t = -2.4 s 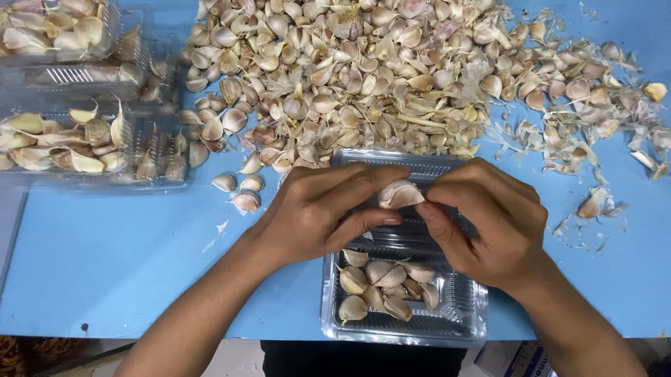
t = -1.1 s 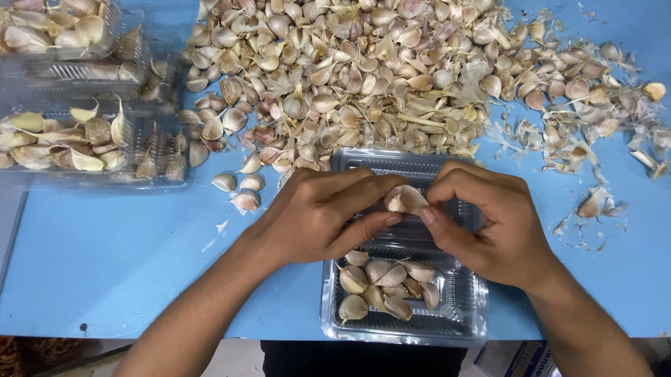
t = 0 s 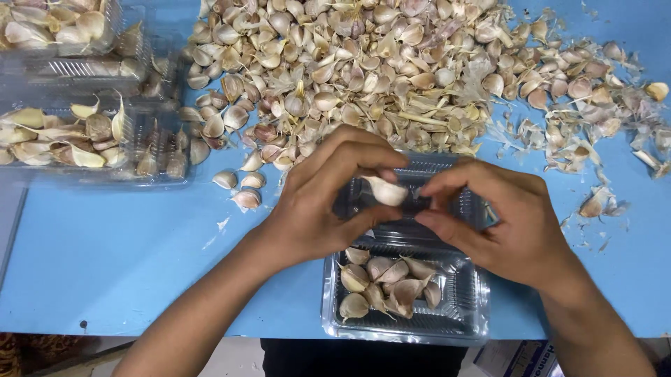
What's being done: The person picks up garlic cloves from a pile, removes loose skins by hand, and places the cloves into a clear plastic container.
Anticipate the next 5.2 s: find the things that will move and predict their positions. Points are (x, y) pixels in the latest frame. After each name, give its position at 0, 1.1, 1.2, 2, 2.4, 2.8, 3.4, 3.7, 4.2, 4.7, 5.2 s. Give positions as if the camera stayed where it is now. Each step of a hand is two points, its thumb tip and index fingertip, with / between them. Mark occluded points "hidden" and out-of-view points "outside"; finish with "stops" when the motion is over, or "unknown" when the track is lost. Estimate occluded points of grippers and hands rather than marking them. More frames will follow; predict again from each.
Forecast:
plump pale garlic clove: (388, 192) (413, 193) (411, 193) (415, 189) (418, 184) (423, 185) (450, 270) (452, 289) (445, 288) stops
left hand: (402, 205)/(401, 160) (404, 206)/(411, 168) (401, 201)/(412, 174) (401, 203)/(408, 170) (391, 191)/(396, 176) (393, 198)/(399, 184) (375, 174)/(388, 164) (405, 263)/(396, 233) (416, 318)/(399, 300) (408, 273)/(416, 263) (399, 246)/(421, 228)
right hand: (419, 216)/(424, 193) (414, 207)/(437, 183) (414, 208)/(435, 182) (420, 202)/(433, 176) (426, 196)/(432, 171) (423, 198)/(433, 173) (456, 279)/(446, 272) (459, 312)/(440, 278) (433, 174)/(430, 161) (317, 118)/(305, 81) (334, 81)/(323, 67)

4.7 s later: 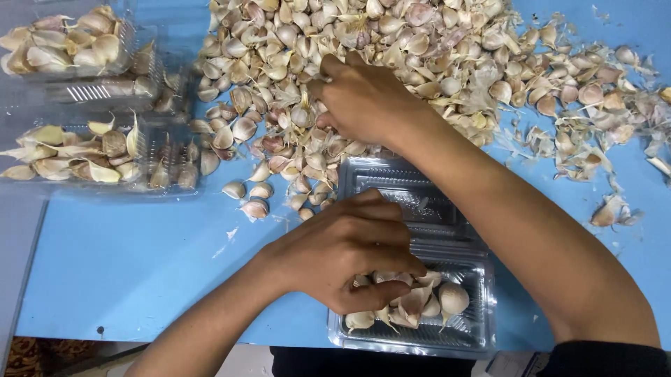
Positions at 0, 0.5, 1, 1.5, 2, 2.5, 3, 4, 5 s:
small thin-stemmed garlic clove: hidden hidden hidden (362, 84) (315, 107) (320, 122) (330, 130) (359, 166) (328, 162)
left hand: (415, 287)/(424, 277) (406, 260)/(429, 242) (407, 256)/(430, 238) (349, 151)/(343, 130) (314, 116)/(309, 105) (321, 125)/(324, 112) (331, 132)/(337, 124) (365, 169)/(364, 160) (325, 160)/(335, 168)
right hand: (325, 128)/(314, 92) (343, 93)/(332, 79) (326, 127)/(328, 114) (360, 81)/(355, 81) (328, 98)/(330, 98) (365, 83)/(352, 69) (386, 93)/(372, 92) (477, 129)/(494, 105) (478, 134)/(487, 113)

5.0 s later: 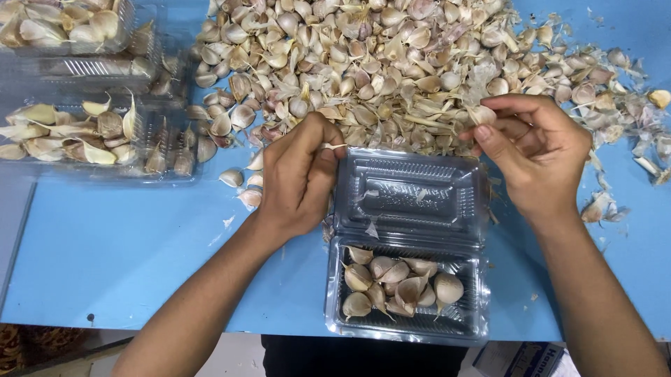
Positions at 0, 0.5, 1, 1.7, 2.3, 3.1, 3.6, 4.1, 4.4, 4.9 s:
small thin-stemmed garlic clove: (328, 149) (348, 197) (353, 211) (326, 185) (350, 206) (362, 213) (381, 187) (400, 235) (410, 264) (428, 312)
long-tipped garlic clove: (481, 115) (443, 163) (421, 196) (402, 177) (433, 193) (434, 199) (467, 174) (471, 253) (463, 260) (449, 271)
left hand: (326, 146)/(335, 156) (405, 193)/(394, 176) (411, 204)/(416, 186) (386, 174)/(387, 163) (410, 205)/(412, 180) (400, 210)/(412, 201) (392, 195)/(412, 185) (443, 306)/(436, 289) (458, 323)/(416, 304) (364, 164)/(356, 125)
right hand: (476, 127)/(485, 107) (443, 175)/(445, 156) (423, 206)/(424, 196) (511, 114)/(538, 65) (428, 210)/(439, 172) (429, 220)/(446, 181) (470, 187)/(473, 168) (473, 273)/(465, 248) (451, 267)/(463, 264) (467, 172)/(466, 139)

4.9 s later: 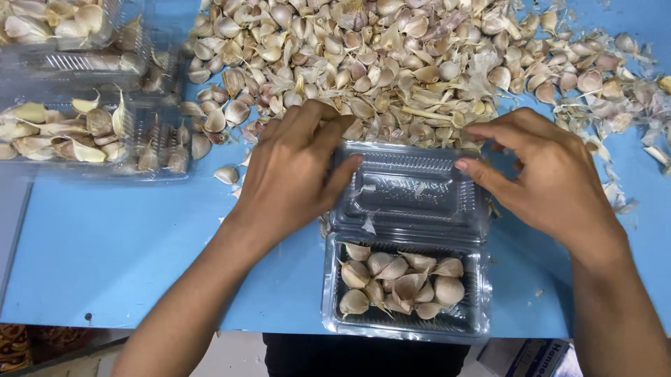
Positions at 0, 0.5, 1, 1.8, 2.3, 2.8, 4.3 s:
pinkish garlic clove: (408, 287) (408, 287) (408, 287) (408, 287) (408, 287) (408, 287) (72, 100)
plump pale garlic clove: (449, 290) (449, 290) (449, 290) (449, 290) (449, 290) (449, 290) (167, 113)
clear plastic clamshell container: (409, 243) (408, 241) (407, 244) (405, 278) (405, 286) (406, 290) (66, 97)
left hand: (359, 160)/(350, 120) (357, 156)/(355, 139) (356, 147)/(351, 148) (373, 277)/(384, 226) (373, 287)/(379, 253) (372, 299)/(401, 271) unknown
right hand: (465, 165)/(465, 132) (467, 162)/(465, 139) (475, 161)/(479, 158) (447, 281)/(427, 238) (439, 295)/(421, 251) (436, 309)/(414, 236) (145, 61)/(155, 42)

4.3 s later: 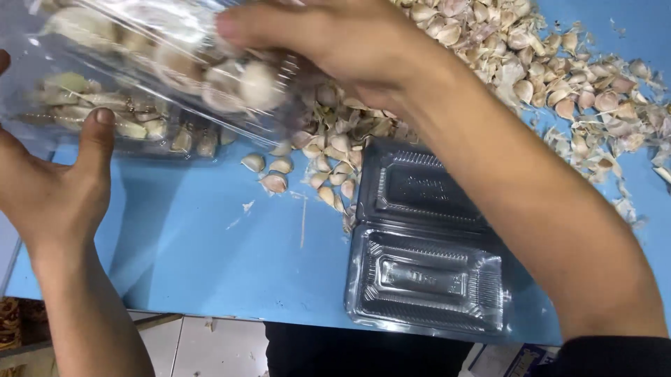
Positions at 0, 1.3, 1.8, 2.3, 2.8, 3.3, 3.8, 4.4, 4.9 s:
pinkish garlic clove: (176, 65) (57, 84) stops
plump pale garlic clove: (261, 86) (122, 88) stops
clear plastic clamshell container: (173, 61) (61, 75) (59, 83) stops
right hand: (226, 39)/(228, 24) (45, 46)/(84, 23) unknown

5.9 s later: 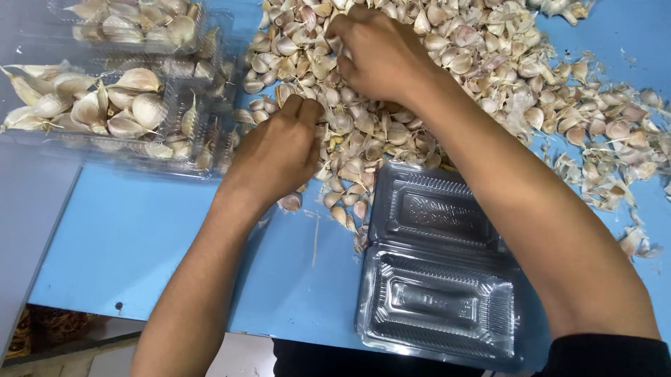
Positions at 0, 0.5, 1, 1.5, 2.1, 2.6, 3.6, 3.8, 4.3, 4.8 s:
handful of garlic cloves: hidden hidden hidden (330, 47) (348, 72) (329, 90) (298, 121) (307, 115) (368, 180) (367, 162)
round whitish garlic clove: hidden hidden hidden hidden hidden hidden (308, 83) (365, 98) (409, 156) (405, 155)
left hand: (308, 142)/(315, 124) (310, 141)/(317, 126) (315, 144)/(321, 124) (317, 144)/(322, 123) (278, 90)/(306, 73) (250, 105)/(277, 84) (277, 86)/(294, 88) (332, 103)/(332, 100) (401, 169)/(404, 147) (398, 166)/(397, 145)
right hand: (342, 69)/(332, 47) (297, 82)/(296, 42) (317, 69)/(313, 40) (334, 68)/(325, 50) (339, 87)/(333, 63) (263, 87)/(258, 76) (307, 96)/(298, 62) (366, 108)/(366, 80) (409, 171)/(417, 128) (410, 164)/(410, 133)

